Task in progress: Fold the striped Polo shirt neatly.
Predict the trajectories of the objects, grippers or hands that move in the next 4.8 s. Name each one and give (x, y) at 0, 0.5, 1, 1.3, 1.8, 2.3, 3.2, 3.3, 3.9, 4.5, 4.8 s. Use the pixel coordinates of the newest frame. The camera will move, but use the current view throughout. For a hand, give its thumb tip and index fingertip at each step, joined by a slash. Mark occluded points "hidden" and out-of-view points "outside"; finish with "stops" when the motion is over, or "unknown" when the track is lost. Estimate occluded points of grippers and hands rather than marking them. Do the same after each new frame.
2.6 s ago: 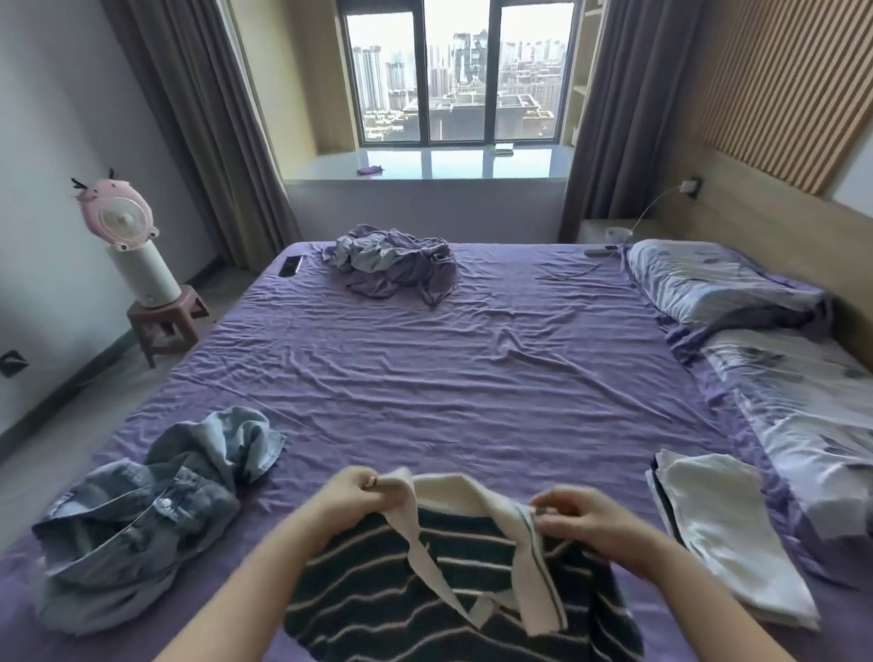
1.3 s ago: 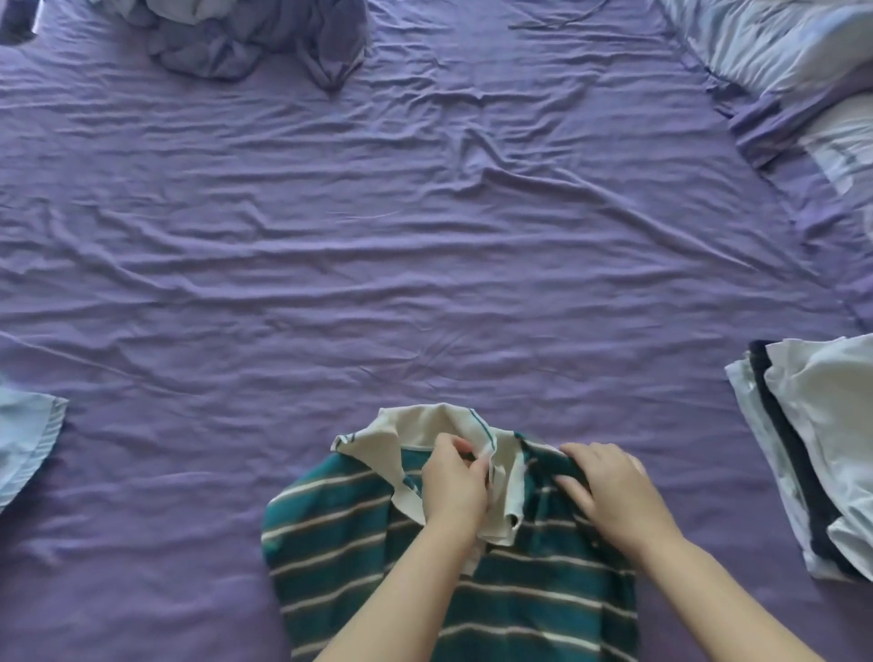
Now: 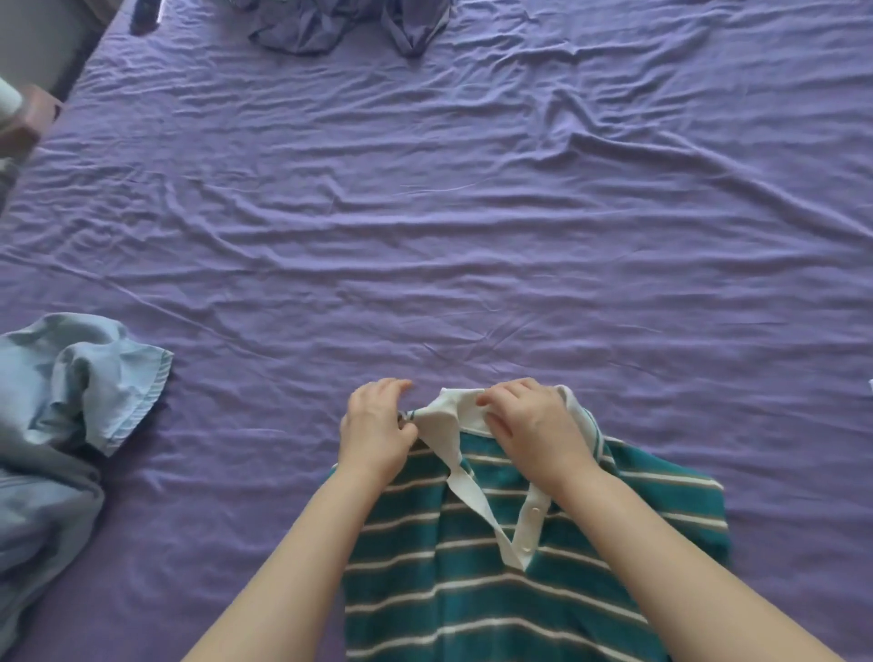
green striped polo shirt: (518, 587) (492, 591) (495, 604) (496, 610) (506, 615) (496, 626) (536, 611) (535, 618) (532, 623) (518, 618) (517, 625)
left hand: (405, 416)/(411, 385) (420, 426)/(417, 421) (377, 456)/(393, 450) (365, 432)/(374, 441) (379, 454)/(362, 415) (605, 514)/(609, 461) (561, 559)/(577, 494) (560, 626)/(568, 552) (512, 533)/(525, 503) (488, 555)/(500, 544) (499, 538)/(505, 538)
right hand: (488, 411)/(479, 398) (455, 409)/(462, 390) (508, 453)/(504, 438) (467, 466)/(470, 453) (542, 520)/(524, 481) (638, 503)/(646, 447) (612, 593)/(606, 536) (601, 640)/(592, 576) (540, 542)/(532, 520) (524, 530)/(525, 522) (534, 519)/(528, 517)

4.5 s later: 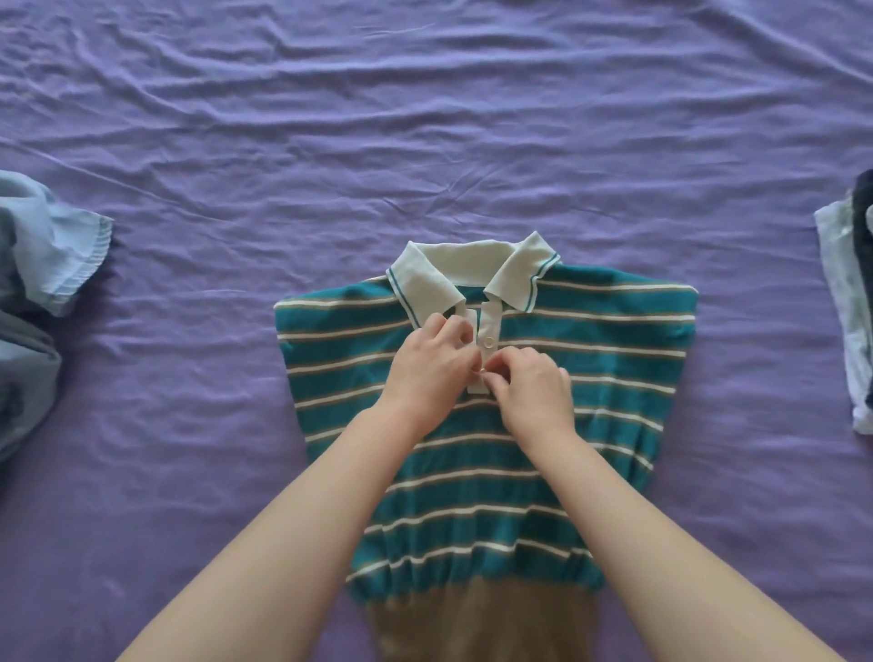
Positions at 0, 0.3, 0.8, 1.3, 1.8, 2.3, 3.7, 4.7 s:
left hand: (453, 388)/(463, 374) (463, 371)/(467, 367) (486, 361)/(481, 353) (493, 357)/(490, 342) (486, 354)/(473, 342) (472, 336)/(470, 331) (491, 324)/(484, 322) (474, 352)/(466, 296)
right hand: (486, 362)/(487, 357) (495, 349)/(490, 352) (483, 369)/(490, 349) (498, 354)/(489, 349) (497, 360)/(505, 359) (488, 337)/(491, 339) (480, 332)/(487, 315) (502, 362)/(509, 332)

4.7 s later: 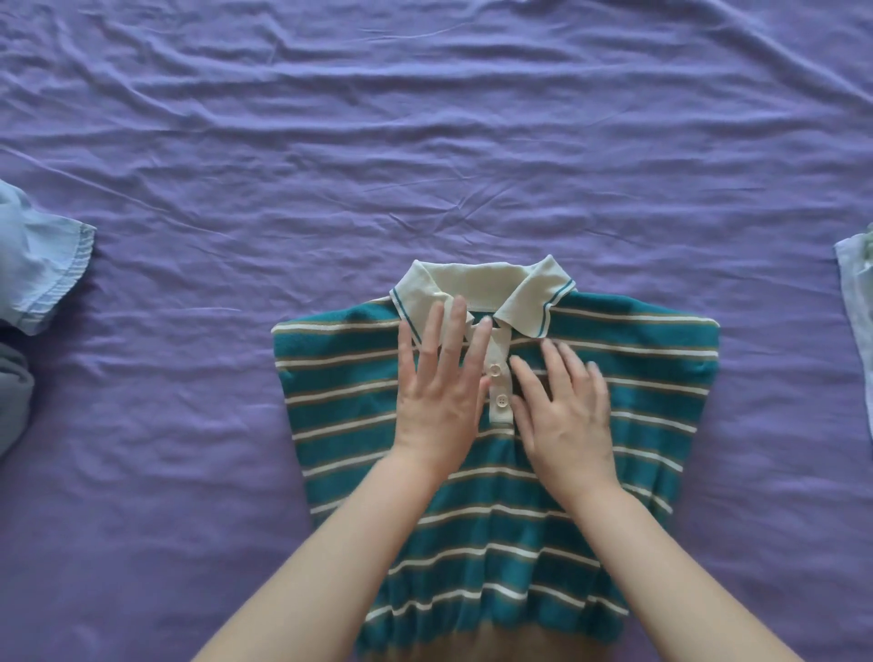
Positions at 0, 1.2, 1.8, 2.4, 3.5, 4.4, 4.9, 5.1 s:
green striped polo shirt: (494, 471) (497, 508) (493, 525) (493, 476) (482, 401) (491, 403) (487, 401) (496, 405)
left hand: (484, 382)/(478, 323) outside outside (407, 565)/(386, 542) (389, 419)/(389, 392) (353, 508)/(386, 444) (634, 533)/(617, 461) (675, 531)/(638, 444)
right hand: (514, 393)/(521, 361) outside outside (562, 572)/(577, 546) (584, 439)/(600, 390) (693, 493)/(722, 429) (652, 443)/(725, 381) (658, 441)/(677, 386)

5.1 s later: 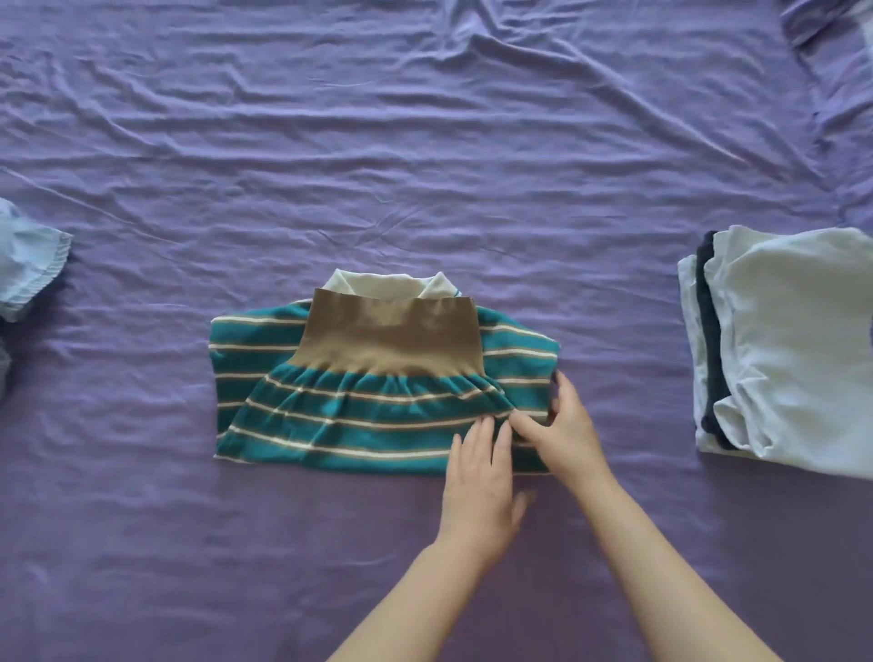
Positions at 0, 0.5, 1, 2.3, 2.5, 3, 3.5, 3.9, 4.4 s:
green striped polo shirt: (385, 385) (343, 379) (323, 382) (269, 375) (334, 368) (599, 311) outside (844, 364) (835, 358)
left hand: (526, 490)/(503, 420) (410, 430)/(396, 399) (410, 412)/(390, 356) (243, 326)/(300, 329) (325, 332)/(354, 323) (505, 268)/(536, 293) (834, 327)/(838, 281) (795, 373)/(774, 269) (856, 393)/(840, 319)
right hand: (510, 415)/(534, 372) (477, 351)/(440, 287) (432, 324)/(410, 299) (259, 323)/(307, 297) (375, 301)/(397, 286) (658, 227)/(643, 192) outside outside (858, 377)/outside

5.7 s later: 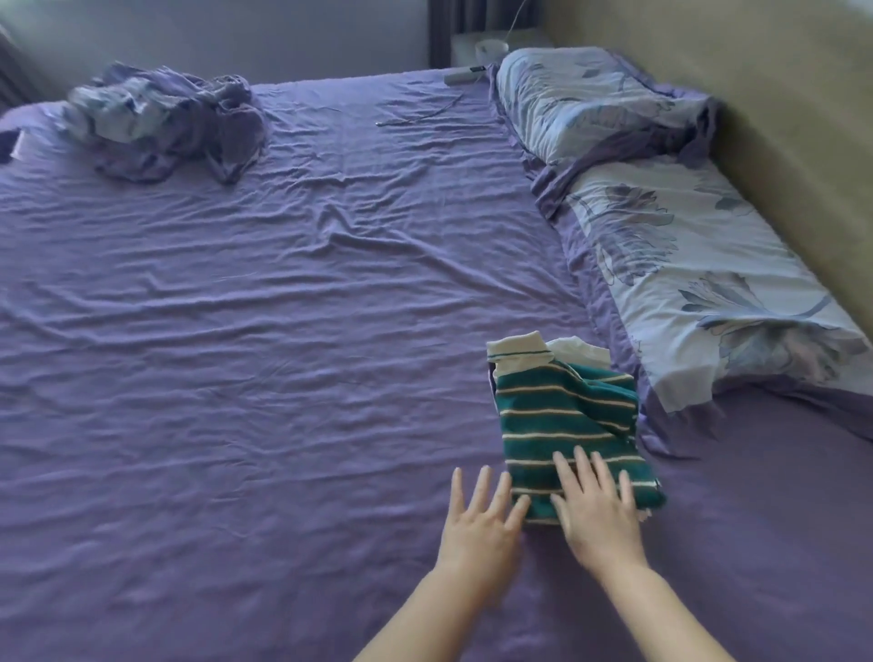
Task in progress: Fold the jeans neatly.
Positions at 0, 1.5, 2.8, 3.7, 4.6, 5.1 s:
left hand: (522, 535)/(523, 485) outside outside unknown
right hand: (559, 506)/(571, 492) outside outside unknown

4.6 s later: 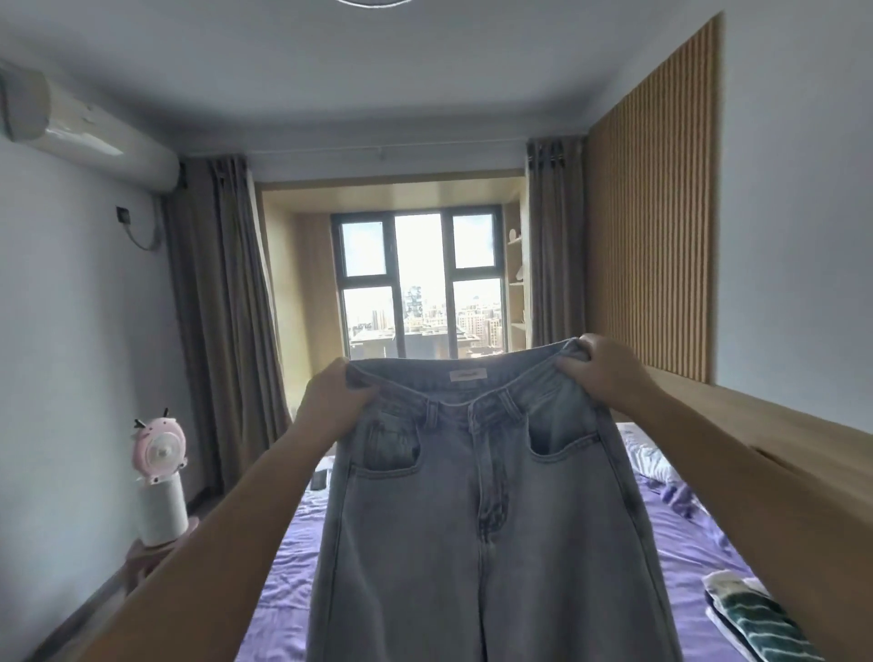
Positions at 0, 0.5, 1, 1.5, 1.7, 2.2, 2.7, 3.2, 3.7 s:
light blue jeans: (488, 532) (514, 537) (581, 506) (609, 495) (587, 490) (577, 523) (586, 598) (610, 632) (624, 609)
left hand: (377, 386)/(363, 379) (501, 351)/(500, 356) (515, 314)/(531, 351) (581, 353)/(575, 327) (564, 337)/(559, 319) (519, 382)/(490, 325) (528, 459)/(530, 439) (529, 488)/(524, 455) (576, 512)/(528, 475)
right hand: (554, 359)/(566, 364) (521, 372)/(518, 371) (544, 340)/(541, 335) (595, 315)/(585, 307) (600, 372)/(622, 307) (563, 438)/(570, 410) (563, 518)/(561, 483) (646, 615)/(619, 587) (636, 563)/(655, 579)

